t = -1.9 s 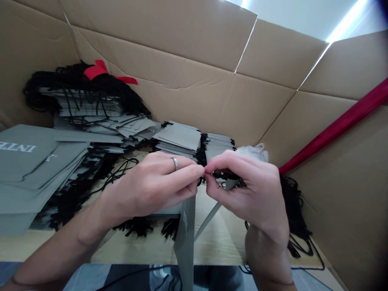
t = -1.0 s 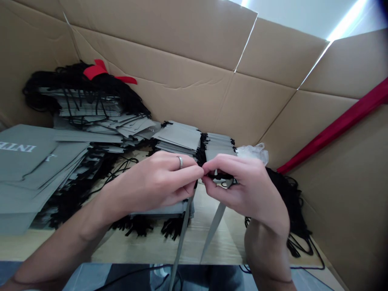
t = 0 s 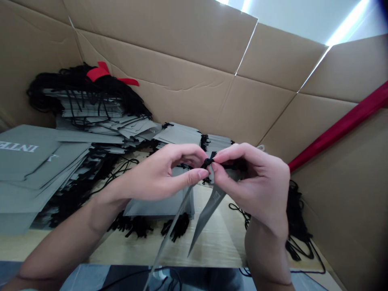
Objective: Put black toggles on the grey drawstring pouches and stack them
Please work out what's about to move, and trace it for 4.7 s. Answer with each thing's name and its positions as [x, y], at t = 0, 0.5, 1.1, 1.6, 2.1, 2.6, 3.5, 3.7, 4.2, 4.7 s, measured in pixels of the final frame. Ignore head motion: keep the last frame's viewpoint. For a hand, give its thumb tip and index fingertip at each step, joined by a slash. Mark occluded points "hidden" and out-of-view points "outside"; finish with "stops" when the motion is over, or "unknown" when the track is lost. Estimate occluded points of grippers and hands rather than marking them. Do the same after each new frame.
grey INTEX drawstring pouch: [173, 225] [159, 224] [151, 214] [159, 214] [148, 184] [157, 213] [176, 204] [175, 204] [178, 204] [164, 220]
grey INTEX drawstring pouch: [206, 214] [219, 214] [214, 221] [220, 224] [224, 210] [216, 203] [219, 208] [213, 204] [219, 200] [218, 203]
left hand: [209, 173]/[209, 173] [200, 170]/[198, 186] [193, 168]/[193, 187] [189, 168]/[198, 185] [199, 168]/[202, 173] [205, 170]/[206, 168] [201, 165]/[203, 171] [198, 165]/[199, 173] [196, 163]/[192, 180] [202, 161]/[195, 175]
right hand: [215, 167]/[215, 166] [202, 178]/[207, 172] [200, 183]/[209, 171] [204, 180]/[213, 176] [207, 169]/[214, 170] [216, 160]/[218, 168] [215, 161]/[214, 172] [213, 160]/[212, 170] [219, 157]/[220, 166] [232, 148]/[224, 159]

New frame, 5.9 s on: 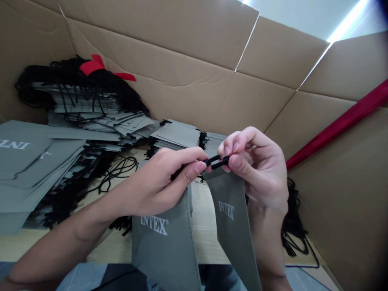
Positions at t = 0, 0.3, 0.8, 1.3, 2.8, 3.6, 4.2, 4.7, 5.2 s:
grey INTEX drawstring pouch: [233, 225] [229, 226] [230, 227] [231, 227] [233, 221] [225, 217] [218, 215] [227, 216] [234, 204]
left hand: [206, 166]/[208, 175] [205, 168]/[205, 178] [207, 170]/[205, 181] [207, 171]/[204, 182] [207, 173]/[205, 184] [197, 165]/[195, 182] [193, 155]/[186, 174] [193, 151]/[189, 169] [180, 154]/[177, 156]
right hand: [223, 162]/[236, 152] [223, 158]/[233, 152] [224, 157]/[234, 152] [222, 159]/[234, 153] [220, 161]/[226, 151] [199, 173]/[206, 168] [198, 175]/[204, 155] [195, 178]/[200, 149] [216, 157]/[221, 162]

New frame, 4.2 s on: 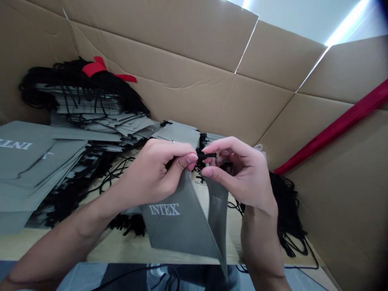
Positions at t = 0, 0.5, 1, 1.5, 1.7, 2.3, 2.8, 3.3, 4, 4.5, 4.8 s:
grey INTEX drawstring pouch: hidden hidden [185, 180] [149, 184] hidden [149, 184] [158, 191] [160, 192] [156, 202] stops
grey INTEX drawstring pouch: [218, 214] [227, 215] [234, 205] [220, 199] [220, 221] [223, 199] [229, 189] [225, 195] [217, 192] [224, 195] [232, 198]
grey INTEX drawstring pouch: hidden hidden hidden hidden hidden hidden [222, 163] [222, 163] [222, 163] [223, 155] [224, 146]
left hand: [195, 156]/[187, 175] [194, 152]/[190, 170] [181, 155]/[178, 156] [160, 156]/[153, 159] [163, 160]/[162, 165] [126, 182]/[147, 175] [139, 203]/[159, 196] [147, 211]/[160, 200] [186, 149]/[182, 174] [192, 156]/[185, 166] [211, 186]/[216, 151]
right hand: [199, 175]/[205, 156] [195, 179]/[201, 150] [217, 158]/[221, 163] [208, 161]/[215, 163] [186, 174]/[189, 154] [191, 165]/[182, 166] [184, 180]/[184, 173] [182, 182]/[182, 174] [204, 167]/[209, 163] unknown

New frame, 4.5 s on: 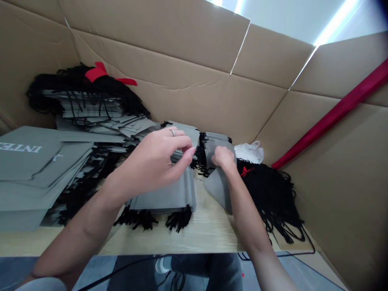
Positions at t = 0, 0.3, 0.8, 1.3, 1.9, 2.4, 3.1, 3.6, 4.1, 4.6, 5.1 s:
grey INTEX drawstring pouch: [225, 189] [233, 190] [230, 216] [234, 205] [234, 205] [233, 200] [242, 205] [242, 206] [238, 210] [241, 209] [237, 205]
grey INTEX drawstring pouch: [222, 150] [224, 140] [205, 138] [184, 180] [188, 174] [187, 175] [185, 185] [179, 190] [184, 183] [171, 189] [181, 184]
left hand: [195, 151]/[189, 160] [213, 178]/[216, 146] [212, 169]/[225, 162] [203, 160]/[212, 159] [205, 155]/[212, 162] [204, 156]/[209, 160] [204, 166]/[209, 167] [199, 168]/[201, 172] [195, 167]/[200, 171] [196, 169]/[199, 171] [199, 168]/[201, 175]

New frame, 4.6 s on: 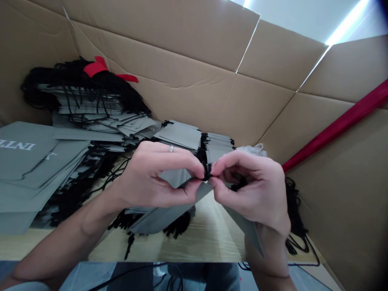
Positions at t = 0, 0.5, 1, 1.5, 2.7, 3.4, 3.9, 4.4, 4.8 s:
grey INTEX drawstring pouch: [247, 226] [243, 221] [242, 227] [238, 217] [239, 214] [244, 223] [239, 216] [223, 207] [222, 207]
grey INTEX drawstring pouch: [167, 212] [179, 205] [171, 210] [183, 197] [182, 200] [188, 211] [188, 202] [177, 208] [156, 232]
left hand: [197, 177]/[200, 181] [201, 176]/[203, 185] [197, 178]/[202, 178] [213, 171]/[217, 160] [207, 174]/[218, 168] [199, 177]/[201, 166] [201, 174]/[207, 171] [196, 171]/[192, 186] [199, 172]/[192, 188]
right hand: [214, 181]/[215, 178] [215, 174]/[214, 173] [216, 176]/[215, 174] [220, 167]/[222, 167] [225, 159]/[231, 160] [209, 187]/[216, 182] [202, 186]/[207, 179] [199, 191]/[210, 179] [200, 184]/[203, 176]

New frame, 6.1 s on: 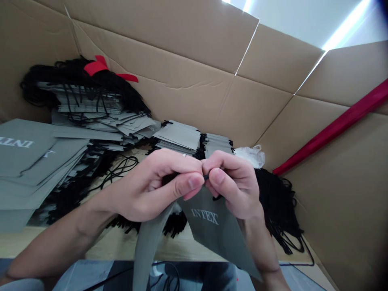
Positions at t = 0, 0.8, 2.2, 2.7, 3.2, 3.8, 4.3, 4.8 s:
grey INTEX drawstring pouch: [215, 226] [232, 221] [222, 218] [220, 224] [221, 223] [213, 224] [211, 226] [198, 212]
grey INTEX drawstring pouch: [150, 241] [153, 236] [177, 201] [184, 202] [151, 235] [149, 235] [152, 234] [157, 228]
left hand: [208, 182]/[181, 203] [204, 176]/[193, 192] [192, 165]/[192, 182] [195, 163]/[195, 179] [211, 166]/[207, 180] [206, 164]/[195, 183] [207, 158]/[201, 176] [213, 175]/[190, 184]
right hand: [205, 180]/[209, 188] [208, 175]/[219, 187] [200, 171]/[216, 181] [205, 161]/[215, 182] [246, 139]/[236, 153] [206, 169]/[218, 160] [219, 155]/[218, 155] [213, 155]/[221, 154]

